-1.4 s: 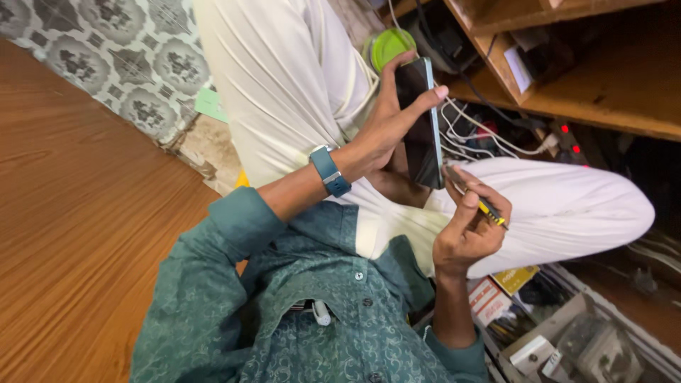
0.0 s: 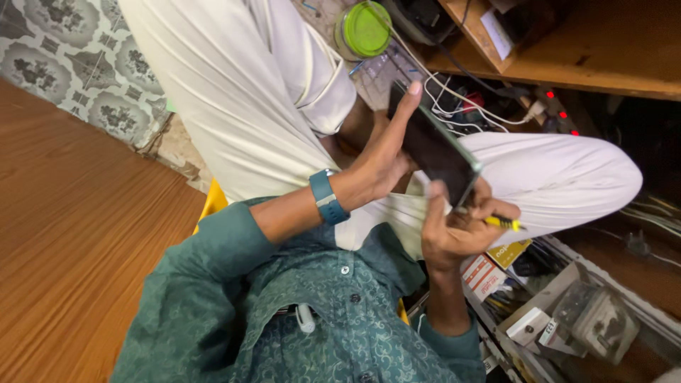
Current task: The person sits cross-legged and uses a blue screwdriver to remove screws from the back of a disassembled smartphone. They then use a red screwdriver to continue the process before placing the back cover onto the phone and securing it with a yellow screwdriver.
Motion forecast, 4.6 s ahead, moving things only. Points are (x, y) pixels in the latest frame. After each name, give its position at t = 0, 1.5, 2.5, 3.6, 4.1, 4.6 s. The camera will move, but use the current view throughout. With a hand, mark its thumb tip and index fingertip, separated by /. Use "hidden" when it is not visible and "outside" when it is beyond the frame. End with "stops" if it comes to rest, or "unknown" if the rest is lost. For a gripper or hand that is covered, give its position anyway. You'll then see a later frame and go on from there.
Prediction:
light blue smartphone with black screen: (434, 147) (416, 166) (402, 157) (412, 174) (414, 175) (421, 174)
yellow-handled slim blade tool: (496, 220) (478, 216) outside hidden outside outside
left hand: (415, 91)/(412, 98) (415, 192)/(415, 133) (431, 175)/(407, 115) (413, 146)/(415, 143) (416, 144)/(420, 147) (427, 145)/(427, 143)
right hand: (441, 188)/(478, 206) (463, 196)/(465, 188) outside outside outside (510, 186)/(508, 172)

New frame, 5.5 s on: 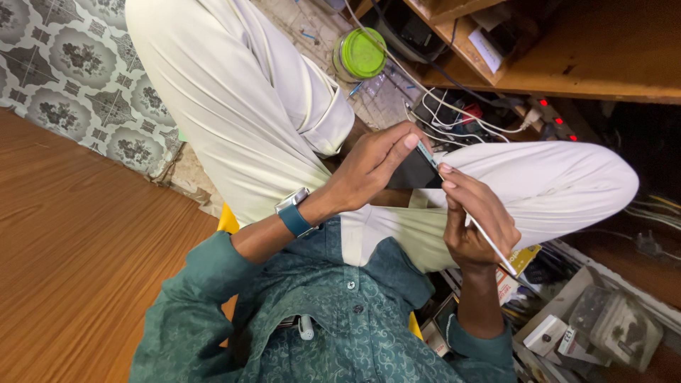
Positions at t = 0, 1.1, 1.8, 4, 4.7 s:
silver metal tweezers: (482, 234) (461, 206) (432, 215) (380, 173) (380, 163)
left hand: (415, 139)/(424, 149) (417, 138)/(419, 141) (419, 187)/(436, 165) (412, 171)/(403, 164) (413, 161)/(410, 157)
right hand: (449, 181)/(449, 182) (448, 190)/(450, 178) (428, 190)/(438, 173) unknown

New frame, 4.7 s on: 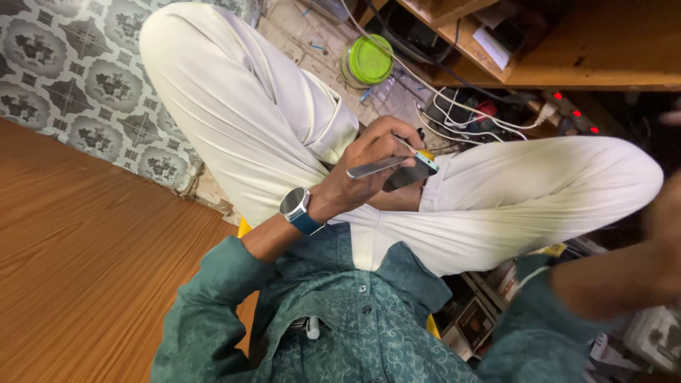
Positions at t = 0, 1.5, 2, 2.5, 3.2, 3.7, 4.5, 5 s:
light blue smartphone with black screen: (412, 171) (411, 173) (409, 169) (410, 165) (409, 167) (408, 164) (408, 161) (435, 190)
yellow-handled slim blade tool: hidden hidden hidden (470, 187) (461, 175) (443, 185) (481, 170) (489, 200)
silver metal tweezers: (379, 166) (379, 165) (378, 157) (379, 151) (383, 142) (381, 128) (376, 134) (405, 162)
left hand: (412, 161)/(407, 158) (411, 164)/(405, 158) (408, 158)/(407, 150) (409, 152)/(403, 148) (409, 152)/(404, 148) (410, 144)/(403, 140) (402, 152)/(400, 148) (435, 183)/(427, 177)
right hand: (513, 152)/(512, 144) (660, 47)/(674, 40) (580, 119)/(595, 106) (457, 180)/(470, 170) (447, 163)/(457, 159) (431, 164)/(444, 164) (477, 169)/(479, 161) (487, 194)/(492, 183)

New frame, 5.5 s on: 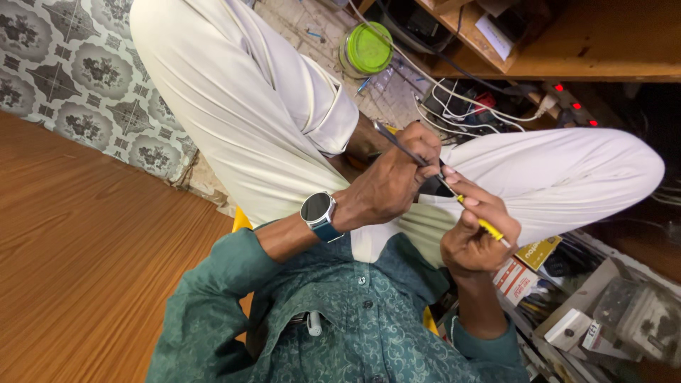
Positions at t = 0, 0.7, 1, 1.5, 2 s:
light blue smartphone with black screen: (434, 183) (432, 183) (424, 169) (429, 170) (431, 169)
yellow-handled slim blade tool: (480, 218) (466, 226) (468, 217) (437, 211) (444, 210)
silver metal tweezers: (403, 148) (392, 150) (400, 82) (395, 102) (422, 112)
left hand: (439, 170)/(432, 164) (432, 166)/(427, 161) (408, 127)/(419, 128) (419, 133)/(418, 132) (426, 135)/(421, 129)
right hand: (464, 211)/(475, 202) (451, 212)/(467, 205) (454, 203)/(468, 198) (430, 197)/(442, 192) (445, 186)/(452, 179)

